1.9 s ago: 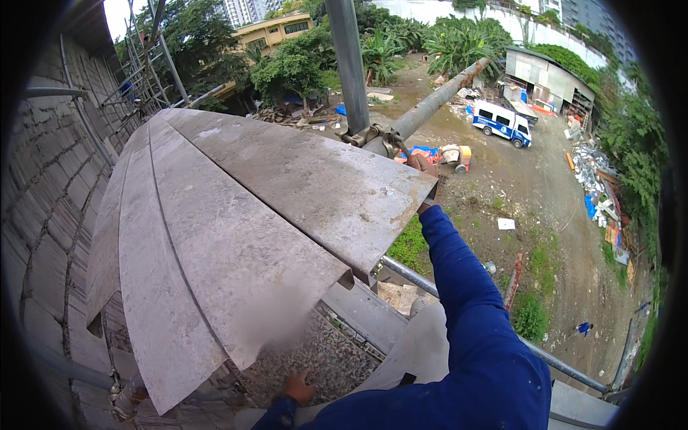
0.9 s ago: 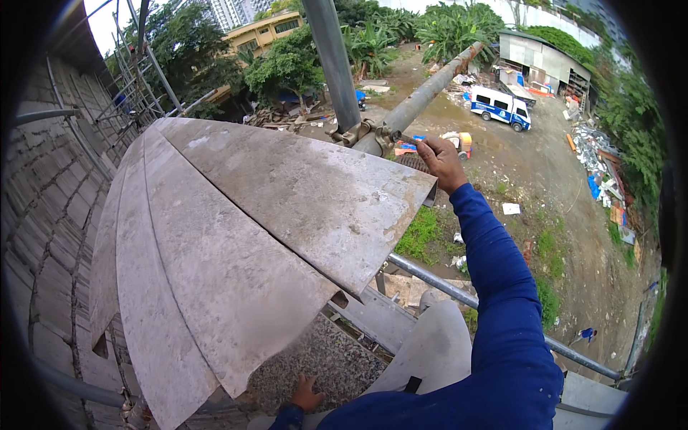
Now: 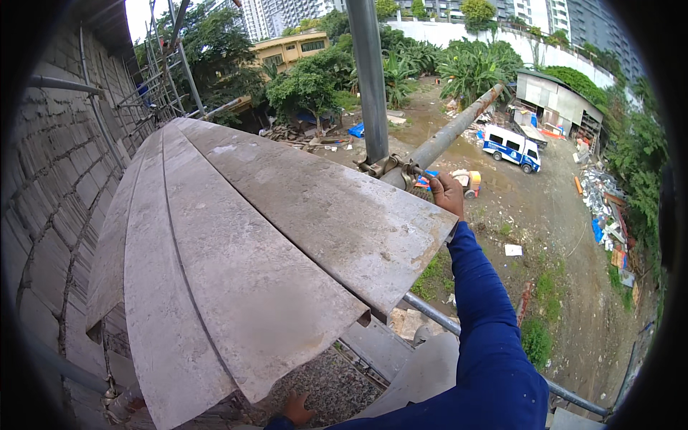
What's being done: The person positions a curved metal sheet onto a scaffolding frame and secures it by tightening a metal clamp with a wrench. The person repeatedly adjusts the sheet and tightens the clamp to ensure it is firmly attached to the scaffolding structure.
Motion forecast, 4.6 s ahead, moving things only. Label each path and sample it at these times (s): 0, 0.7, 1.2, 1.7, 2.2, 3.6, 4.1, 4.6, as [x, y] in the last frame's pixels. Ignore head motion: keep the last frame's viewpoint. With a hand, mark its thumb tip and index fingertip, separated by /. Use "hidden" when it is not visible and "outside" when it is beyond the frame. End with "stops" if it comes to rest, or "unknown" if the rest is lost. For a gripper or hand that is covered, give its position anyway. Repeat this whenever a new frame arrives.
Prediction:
small metal ring wrench: [427, 177] [432, 195] [424, 170] [421, 162] [425, 162] hidden [428, 235] [426, 239]
left hand: [317, 409]/[306, 392] [310, 408]/[299, 390] [307, 411]/[298, 389] [310, 412]/[299, 394] [305, 414]/[300, 395] [310, 411]/[297, 394] [312, 403]/[299, 387] [314, 255]/[302, 222]
right hand: [431, 178]/[437, 188] [428, 210]/[423, 223] [437, 173]/[447, 177] [439, 162]/[448, 158] [434, 164]/[447, 163] [353, 274]/[347, 270] [422, 239]/[416, 254] [432, 249]/[425, 259]

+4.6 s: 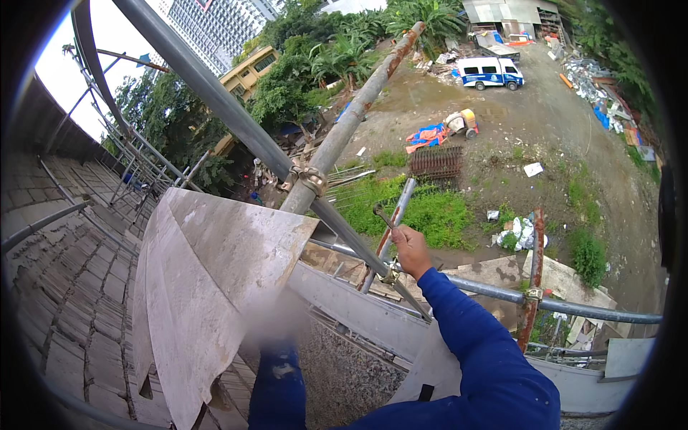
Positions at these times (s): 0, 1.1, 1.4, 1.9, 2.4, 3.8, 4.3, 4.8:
small metal ring wrench: [387, 220] [335, 157] [327, 159] [323, 153] [326, 147] [331, 171] [330, 184] [326, 193]
left hand: [270, 282]/[255, 257] [237, 297]/[241, 267] [235, 299]/[237, 269] [333, 285]/[328, 260] [330, 193]/[315, 157] [316, 174]/[317, 165] [315, 173]/[312, 158] [314, 174]/[308, 154]
right hand: [394, 229]/[396, 240] [344, 149]/[356, 140] [340, 148]/[349, 139] [338, 144]/[352, 133] [331, 151]/[343, 139] [327, 177]/[347, 173] [332, 185]/[350, 195] [334, 203]/[341, 208]

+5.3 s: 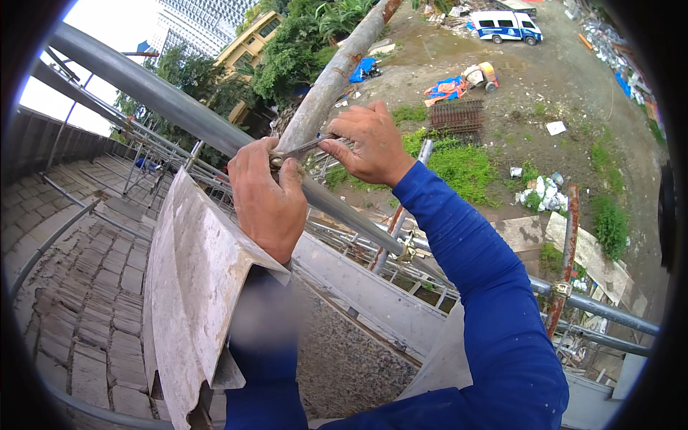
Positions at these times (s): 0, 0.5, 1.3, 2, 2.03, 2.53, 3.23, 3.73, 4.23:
small metal ring wrench: [305, 147] [304, 139] [328, 164] [304, 179] [304, 176] hidden hidden [358, 320] [329, 371]
left hand: [290, 163]/[275, 140] [283, 166]/[279, 148] [294, 159]/[292, 148] [285, 157]/[283, 148] [287, 155]/[284, 145] [304, 151]/[299, 142] [328, 204]/[305, 171] [336, 381]/[336, 373] outside
right hand: [324, 146]/[335, 137] [316, 138]/[334, 126] [328, 168]/[344, 176] [316, 193]/[329, 201] [317, 189]/[330, 199] [331, 183]/[336, 193] [351, 180]/[357, 193] [366, 326]/[380, 330] [338, 377]/[341, 381]

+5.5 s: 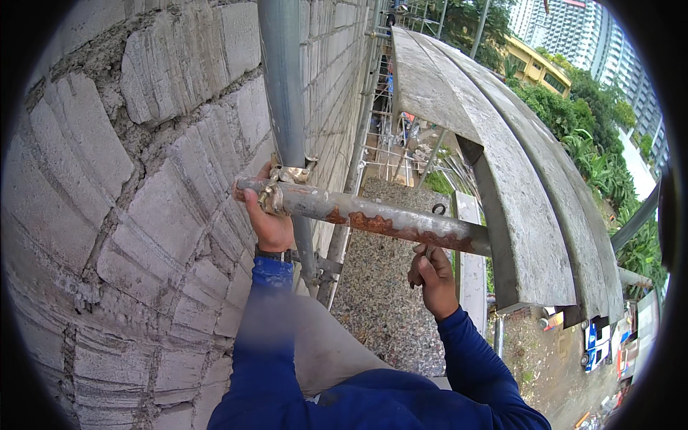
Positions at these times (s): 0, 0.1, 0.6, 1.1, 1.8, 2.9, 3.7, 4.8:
small metal ring wrench: [432, 239] [411, 252] [344, 175] [345, 171] [336, 185] [338, 172] [326, 183] [317, 176]
right hand: [423, 258]/[416, 252] [404, 267]/[401, 267] [347, 193]/[342, 183] [359, 186]/[352, 172] [337, 197]/[337, 192] [357, 185]/[355, 182] [321, 196]/[324, 200] [295, 182]/[293, 175]

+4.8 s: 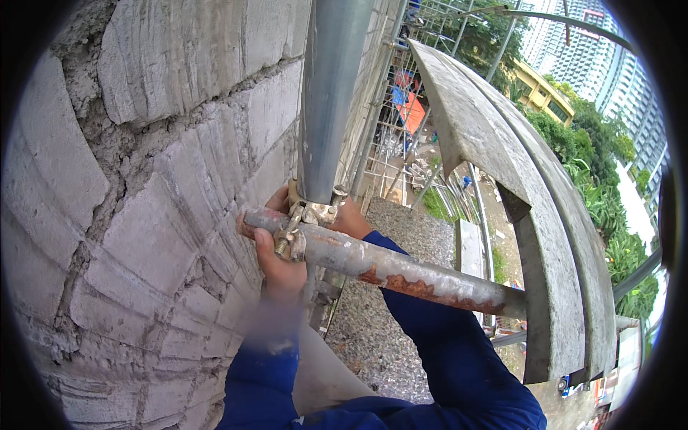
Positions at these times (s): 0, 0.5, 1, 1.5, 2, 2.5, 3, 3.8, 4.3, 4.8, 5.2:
small metal ring wrench: [335, 204] [366, 194] [365, 199] [364, 205] [367, 203] [356, 208] [334, 204] [337, 206] [337, 205] [344, 205] [365, 191]
right hand: [310, 209]/[308, 200] [354, 212]/[344, 214] [352, 269]/[350, 251] [368, 220]/[360, 212] [378, 220]/[371, 216] [365, 224]/[363, 216] [323, 213]/[318, 213] [327, 213]/[310, 197] [333, 214]/[318, 190] [349, 190]/[344, 184] [346, 176]/[339, 187]

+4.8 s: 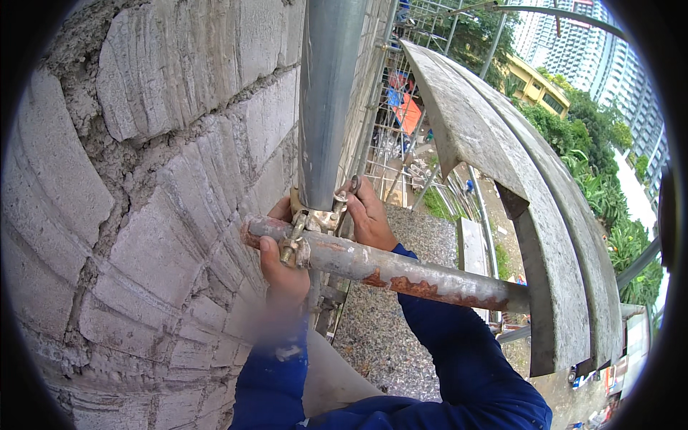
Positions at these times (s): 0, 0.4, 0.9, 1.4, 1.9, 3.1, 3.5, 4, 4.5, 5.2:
small metal ring wrench: [345, 210] [364, 195] [361, 200] [363, 197] [356, 193] [354, 188] [357, 189] [366, 204] [360, 184] [366, 190]
left hand: [258, 237]/[290, 196] [258, 236]/[291, 194] [261, 236]/[290, 196] [257, 237]/[290, 196] [257, 233]/[289, 195] [255, 234]/[288, 193] [256, 236]/[289, 193] [258, 238]/[290, 188] [240, 214]/[286, 168] [244, 214]/[286, 170]
right hand: [349, 194]/[344, 189] [346, 181]/[339, 192] [339, 184]/[339, 187] [343, 187]/[345, 190] [339, 188]/[340, 187] [332, 181]/[337, 183] [336, 185]/[339, 184] [345, 193]/[338, 193] [336, 174]/[330, 176] [347, 179]/[330, 170]

